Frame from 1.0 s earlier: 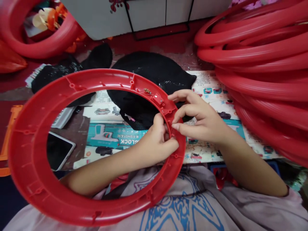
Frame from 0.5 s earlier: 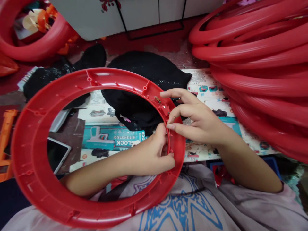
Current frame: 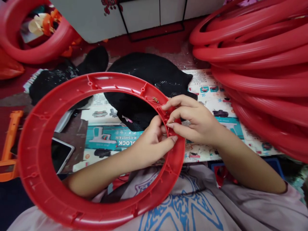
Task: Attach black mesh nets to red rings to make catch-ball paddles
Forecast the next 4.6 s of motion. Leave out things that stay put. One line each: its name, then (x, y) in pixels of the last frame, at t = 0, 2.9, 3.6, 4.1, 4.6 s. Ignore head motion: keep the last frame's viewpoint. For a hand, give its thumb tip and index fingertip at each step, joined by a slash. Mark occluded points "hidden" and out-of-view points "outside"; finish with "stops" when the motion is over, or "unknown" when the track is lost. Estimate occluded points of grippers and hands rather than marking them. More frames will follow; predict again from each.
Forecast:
red plastic ring: (102, 150) (138, 161) (157, 146) (155, 147) (142, 158)
left hand: (177, 137)/(174, 118) (200, 172)/(195, 149) (218, 188)/(219, 162) (225, 186)/(221, 156) (210, 186)/(209, 164)

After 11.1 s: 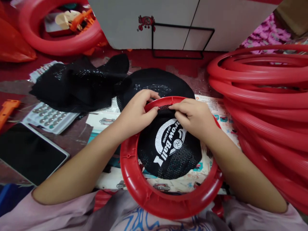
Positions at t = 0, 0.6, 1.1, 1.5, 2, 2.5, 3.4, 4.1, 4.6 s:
red plastic ring: (172, 157) (172, 157) (170, 161) (169, 162) (168, 161) (167, 162) (166, 163) stops
black mesh net with Throw Ball logo: (169, 141) (170, 141) (170, 142) (170, 144) (170, 143) (169, 143) (167, 147) stops
left hand: (157, 108)/(160, 104) (161, 112)/(168, 106) (153, 115)/(162, 110) (169, 119)/(174, 108) (165, 115)/(172, 109) (164, 116)/(169, 111) (166, 119)/(171, 111) (164, 118)/(169, 111) (163, 119)/(176, 112)
right hand: (176, 111)/(167, 109) (179, 109)/(171, 106) (181, 115)/(172, 114) (185, 117)/(175, 112) (183, 113)/(173, 111) (182, 116)/(175, 114) (185, 115)/(176, 114) (185, 118)/(178, 116) (192, 115)/(185, 111)

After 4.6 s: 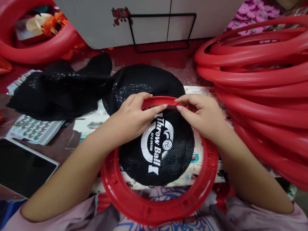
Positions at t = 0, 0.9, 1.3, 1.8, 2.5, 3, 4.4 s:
red plastic ring: (159, 160) (159, 162) (159, 162) (165, 156) (169, 159) stops
left hand: (152, 115)/(164, 106) (149, 116)/(164, 107) (147, 114)/(161, 104) (142, 112)/(145, 95) (163, 105)/(160, 106) (161, 106)/(157, 107) (163, 109)/(175, 108)
right hand: (180, 108)/(173, 104) (176, 109)/(172, 112) (177, 112)/(172, 113) (175, 123)/(181, 121) (180, 115)/(167, 110) (179, 113)/(169, 108) (185, 108)/(176, 108)

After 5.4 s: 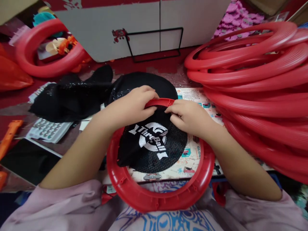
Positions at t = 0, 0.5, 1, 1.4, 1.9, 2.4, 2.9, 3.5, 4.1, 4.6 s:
red plastic ring: (161, 155) (161, 155) (162, 155) (161, 157) (154, 160) (158, 157) (158, 157) (155, 155) (160, 157) (161, 153)
black mesh net with Throw Ball logo: (153, 137) (153, 138) (152, 138) (151, 139) (144, 144) (147, 142) (148, 142) (144, 142) (147, 149) (148, 146)
left hand: (154, 109)/(158, 104) (160, 106)/(160, 109) (161, 105)/(161, 108) (158, 107)/(159, 110) (152, 106)/(150, 108) (159, 109)/(158, 111) (158, 107)/(158, 109) (148, 104)/(147, 107) (150, 107)/(151, 108) (153, 111)/(153, 111)
right hand: (173, 114)/(165, 113) (174, 111)/(165, 110) (173, 110)/(167, 108) (174, 116)/(166, 113) (171, 121)/(162, 120) (170, 112)/(165, 111) (170, 111)/(167, 110) (166, 127)/(173, 127) (163, 125)/(163, 118) (167, 120)/(167, 119)

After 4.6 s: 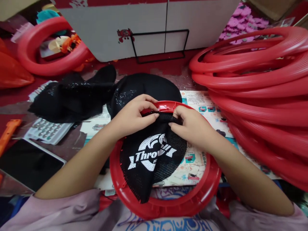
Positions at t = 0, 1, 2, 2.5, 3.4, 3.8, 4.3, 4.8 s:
red plastic ring: (166, 159) (164, 160) (165, 158) (165, 158) (166, 161) (165, 160) (165, 160) (158, 167)
black mesh net with Throw Ball logo: (152, 151) (152, 151) (154, 150) (154, 151) (156, 155) (157, 154) (156, 154) (151, 162)
left hand: (158, 115)/(158, 114) (156, 108)/(153, 111) (159, 115)/(167, 109) (159, 115)/(166, 108) (157, 112)/(159, 101) (164, 108)/(164, 111) (161, 107)/(161, 112) (149, 112)/(150, 115)
right hand: (172, 124)/(172, 123) (171, 117)/(164, 112) (179, 110)/(173, 109) (177, 111)/(174, 114) (177, 116)/(168, 114) (177, 113)/(168, 113) (175, 113)/(169, 113) (174, 126)/(167, 125)

